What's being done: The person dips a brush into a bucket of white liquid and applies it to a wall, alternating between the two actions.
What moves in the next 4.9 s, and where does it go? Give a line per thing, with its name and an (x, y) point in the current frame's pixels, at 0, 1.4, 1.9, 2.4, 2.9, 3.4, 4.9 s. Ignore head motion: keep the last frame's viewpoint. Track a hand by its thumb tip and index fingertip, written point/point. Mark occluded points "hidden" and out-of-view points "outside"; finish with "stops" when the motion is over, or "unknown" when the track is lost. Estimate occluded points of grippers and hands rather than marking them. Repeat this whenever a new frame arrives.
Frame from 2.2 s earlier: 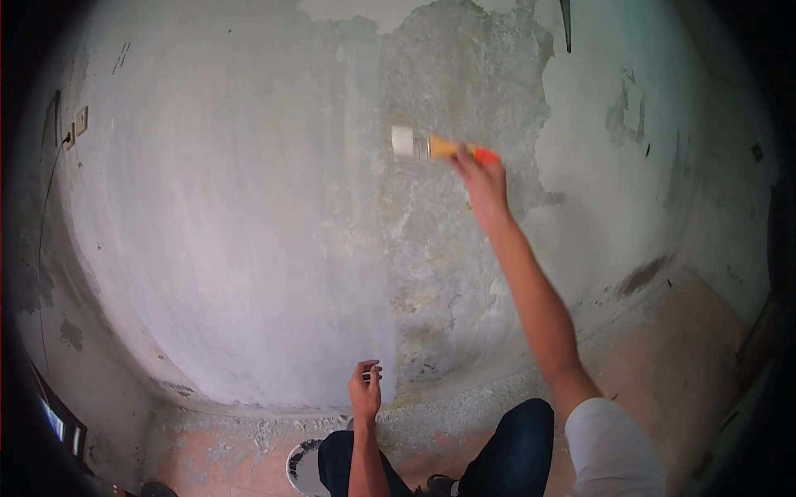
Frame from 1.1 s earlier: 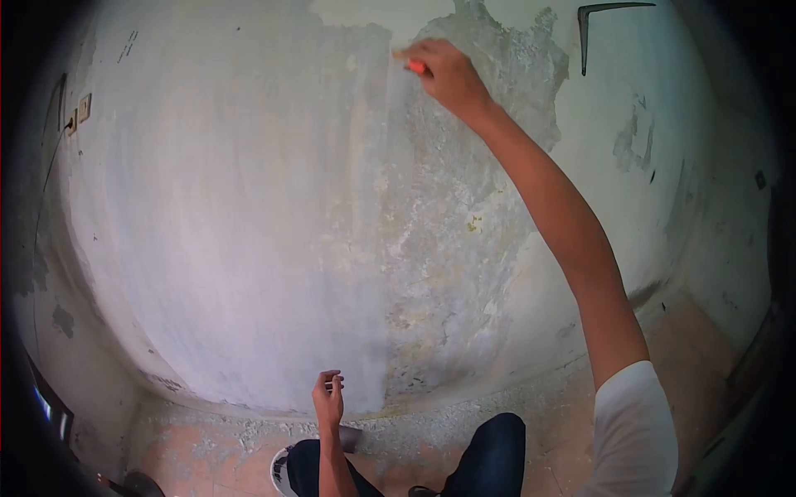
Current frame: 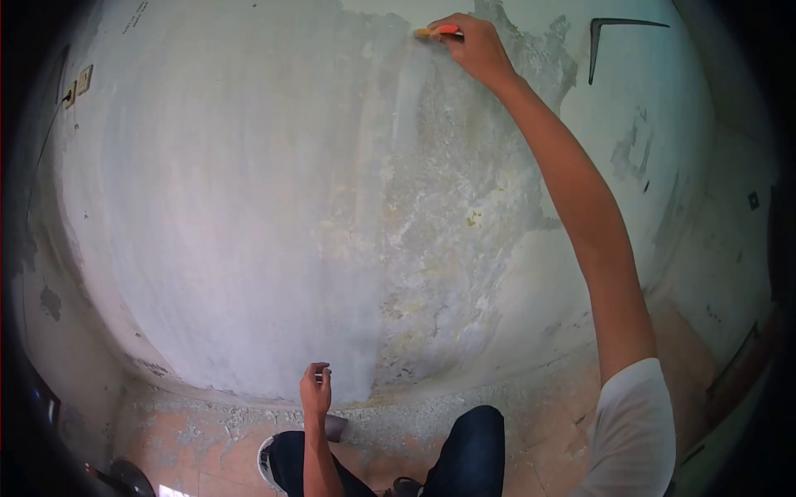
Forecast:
paintbrush with yellow and orange handle: (429, 32) (400, 190) (410, 126) (401, 206) (383, 326) (390, 271) hidden
left hand: (325, 369)/(326, 365) (333, 364)/(334, 360) (333, 363)/(333, 360) (327, 363)/(327, 359) (331, 365)/(331, 361) (334, 365)/(334, 361) (341, 369)/(341, 365)
right hand: (437, 35)/(433, 26) (410, 201)/(397, 189) (421, 137)/(410, 127) (413, 206)/(403, 202) (395, 332)/(383, 327) (397, 283)/(390, 281) (385, 305)/(378, 304)

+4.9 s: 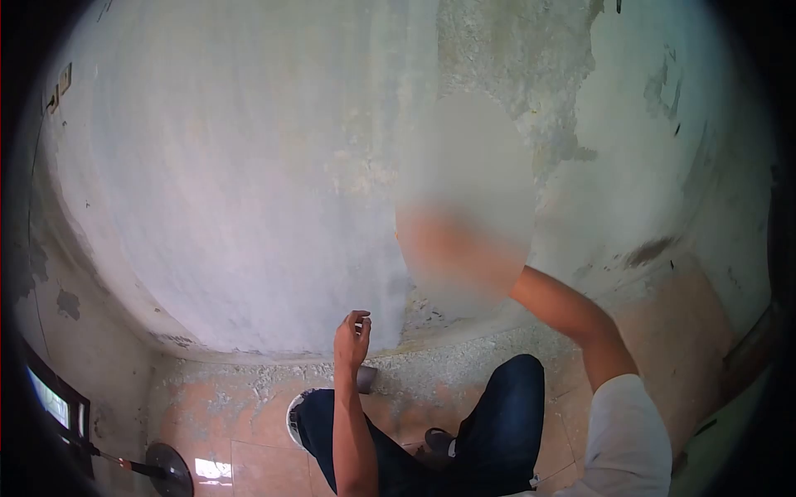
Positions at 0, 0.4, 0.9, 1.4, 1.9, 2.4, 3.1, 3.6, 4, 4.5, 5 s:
paintbrush with yellow and orange handle: hidden (426, 118) (415, 208) (410, 276) (412, 276) (415, 241) (414, 269) (414, 170) (409, 179) outside outside
right hand: (414, 242)/(406, 242) (432, 129)/(423, 123) (431, 211)/(419, 211) (422, 277)/(413, 276) (420, 287)/(413, 285) (424, 253)/(416, 251) (420, 286)/(411, 282) (423, 186)/(414, 182) (427, 176)/(411, 173) outside outside

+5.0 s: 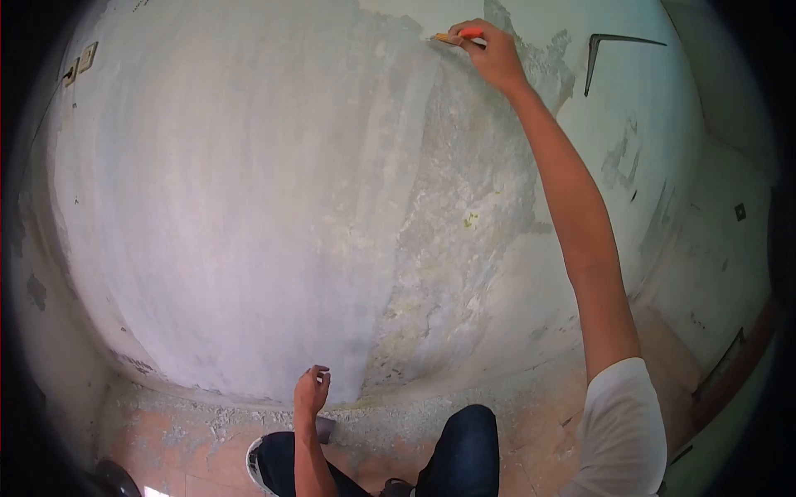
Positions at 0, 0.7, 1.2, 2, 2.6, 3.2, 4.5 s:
paintbrush with yellow and orange handle: (453, 39) (393, 372) (378, 395) (382, 354) (367, 364) (384, 309) (382, 335)
right hand: (453, 42)/(452, 35) (395, 377)/(396, 373) (389, 396)/(385, 397) (381, 361)/(376, 365) (369, 366)/(365, 375) (385, 315)/(376, 327) (387, 337)/(378, 339)

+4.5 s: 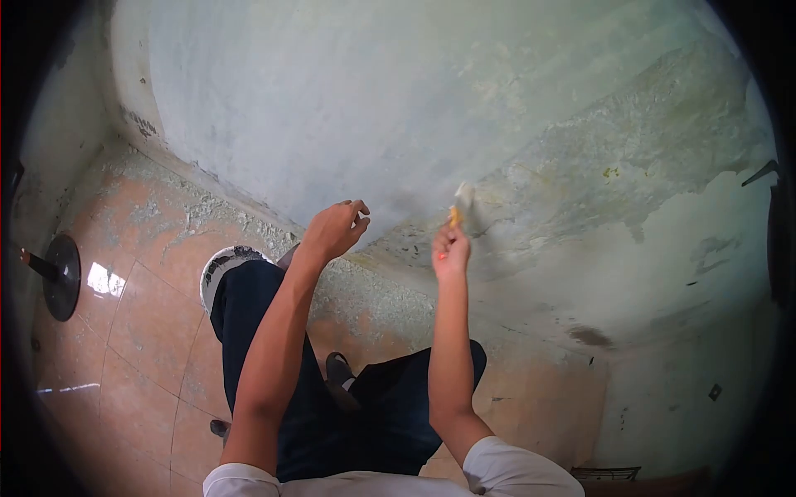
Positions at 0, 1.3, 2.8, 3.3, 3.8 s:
paintbrush with yellow and orange handle: (456, 214) (249, 297) (268, 311) (303, 322) (390, 274)
left hand: (366, 220)/(365, 214) (203, 202)/(204, 198) (246, 196)/(246, 192) (284, 196)/(287, 191) (356, 215)/(358, 207)
right hand: (460, 218)/(448, 214) (249, 293)/(256, 293) (285, 320)/(279, 313) (309, 331)/(305, 330) (381, 276)/(379, 281)

